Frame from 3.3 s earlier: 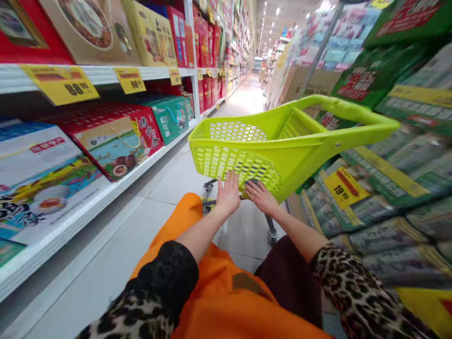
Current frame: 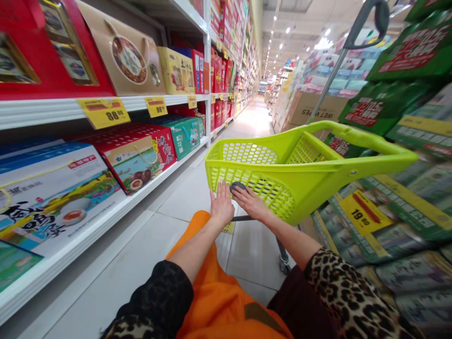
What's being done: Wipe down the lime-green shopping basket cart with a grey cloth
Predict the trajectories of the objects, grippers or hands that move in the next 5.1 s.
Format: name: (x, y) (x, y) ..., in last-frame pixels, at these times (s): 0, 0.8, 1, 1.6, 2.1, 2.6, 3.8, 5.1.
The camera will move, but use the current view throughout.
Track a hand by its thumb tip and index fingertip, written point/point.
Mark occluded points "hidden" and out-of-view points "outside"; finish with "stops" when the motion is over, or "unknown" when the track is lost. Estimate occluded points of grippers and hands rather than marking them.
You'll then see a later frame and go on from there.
lime-green shopping cart: (286, 171) (278, 170) (274, 169) (280, 171) (282, 166) (278, 157) stops
grey cloth: (237, 188) (311, 154) (377, 145) (301, 164) (324, 155) (271, 168) (273, 181) (282, 187)
left hand: (229, 205)/(227, 185) (234, 172)/(232, 153) (237, 175)/(236, 156) (220, 172)/(223, 162) (236, 183)/(237, 170) (256, 189)/(256, 172) (258, 193)/(263, 177) (257, 196)/(262, 178)
right hand: (241, 204)/(231, 199) (320, 153)/(311, 149) (382, 144)/(372, 139) (301, 173)/(293, 162) (325, 160)/(316, 151) (276, 174)/(266, 163) (276, 187)/(268, 175) (290, 195)/(279, 182)

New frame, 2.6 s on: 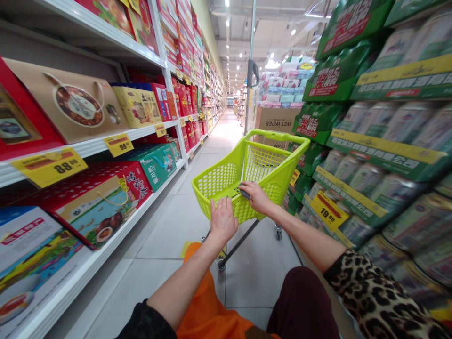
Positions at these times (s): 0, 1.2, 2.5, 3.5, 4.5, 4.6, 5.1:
grey cloth: (245, 191) (249, 204) (257, 209) (270, 214) (270, 215) (270, 214) (262, 220)
left hand: (234, 217)/(231, 199) (238, 219)/(240, 201) (237, 223)/(238, 204) (240, 225)/(242, 209) (239, 227)/(243, 208) (246, 224)/(245, 202) (268, 216)/(265, 202)
right hand: (251, 196)/(240, 188) (252, 210)/(244, 200) (266, 215)/(254, 205) (279, 225)/(265, 210) (278, 225)/(268, 210) (275, 223)/(271, 207) (261, 222)/(258, 204)

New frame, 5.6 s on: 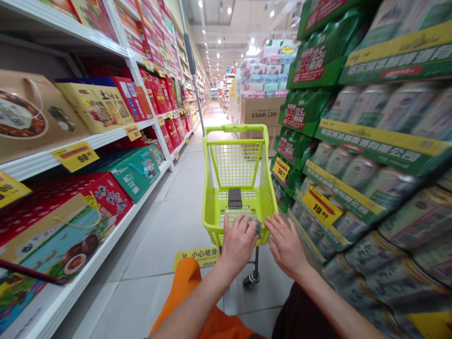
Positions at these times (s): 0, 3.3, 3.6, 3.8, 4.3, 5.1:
lime-green shopping cart: (238, 188) hidden (232, 196) (229, 193) (226, 203) (217, 207)
grey cloth: (254, 227) hidden (215, 244) (235, 238) (262, 232) (235, 236)

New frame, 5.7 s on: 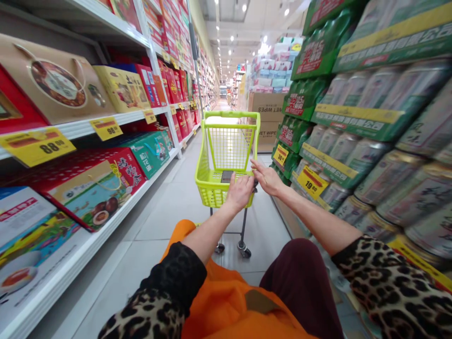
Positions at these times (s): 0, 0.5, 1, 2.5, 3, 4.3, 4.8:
grey cloth: (253, 184) (236, 182) (224, 183) (213, 181) (222, 179) (226, 176) (213, 175)
left hand: (253, 186)/(254, 178) (234, 187)/(237, 180) (219, 187)/(224, 180) (210, 184)/(215, 178) (220, 183)/(225, 177) (228, 185)/(233, 177) (212, 182)/(217, 174)
right hand: (255, 170)/(251, 159) (242, 185)/(238, 176) (237, 190)/(233, 180) (245, 191)/(242, 180) (251, 189)/(246, 174) stops

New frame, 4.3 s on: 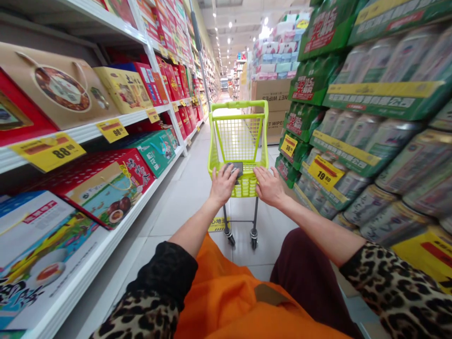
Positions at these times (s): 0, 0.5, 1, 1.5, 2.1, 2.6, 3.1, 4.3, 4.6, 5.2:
grey cloth: (232, 170) (219, 171) (246, 175) (222, 178) (239, 176) (262, 174) (254, 175) (227, 177) (248, 180) (213, 177)
left hand: (234, 180)/(239, 171) (218, 178)/(223, 169) (242, 182)/(243, 165) (218, 189)/(218, 170) (219, 187)/(218, 171) (218, 187)/(217, 172) (216, 187)/(217, 173) (215, 188)/(218, 167) (216, 187)/(220, 169) (209, 188)/(203, 177)
right hand: (257, 184)/(253, 170) (258, 182)/(253, 168) (243, 180)/(245, 164) (223, 179)/(221, 169) (244, 179)/(236, 169) (263, 174)/(254, 169) (253, 173)/(247, 170) (228, 176)/(222, 172) (248, 176)/(240, 171) (217, 186)/(209, 184)

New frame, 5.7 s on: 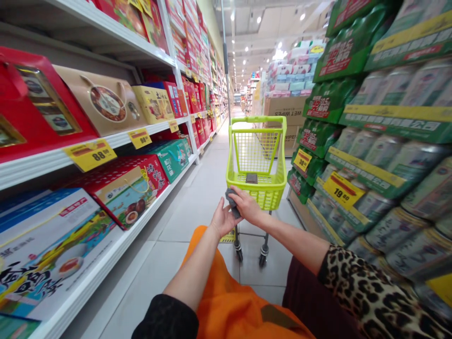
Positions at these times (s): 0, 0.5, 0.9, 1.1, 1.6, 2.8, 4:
grey cloth: (232, 202) (226, 195) (237, 199) (240, 200) (255, 205) (274, 197) (246, 182)
left hand: (225, 196)/(235, 201) (221, 203)/(225, 202) (225, 220)/(222, 207) (230, 223)/(227, 206) (238, 224)/(236, 206) (259, 225)/(256, 205) (240, 213)/(233, 196)
right hand: (235, 203)/(227, 198) (229, 201)/(222, 200) (238, 211)/(238, 211) (241, 213)/(237, 211) (254, 216)/(251, 214) (279, 208)/(272, 208) (247, 196)/(239, 195)

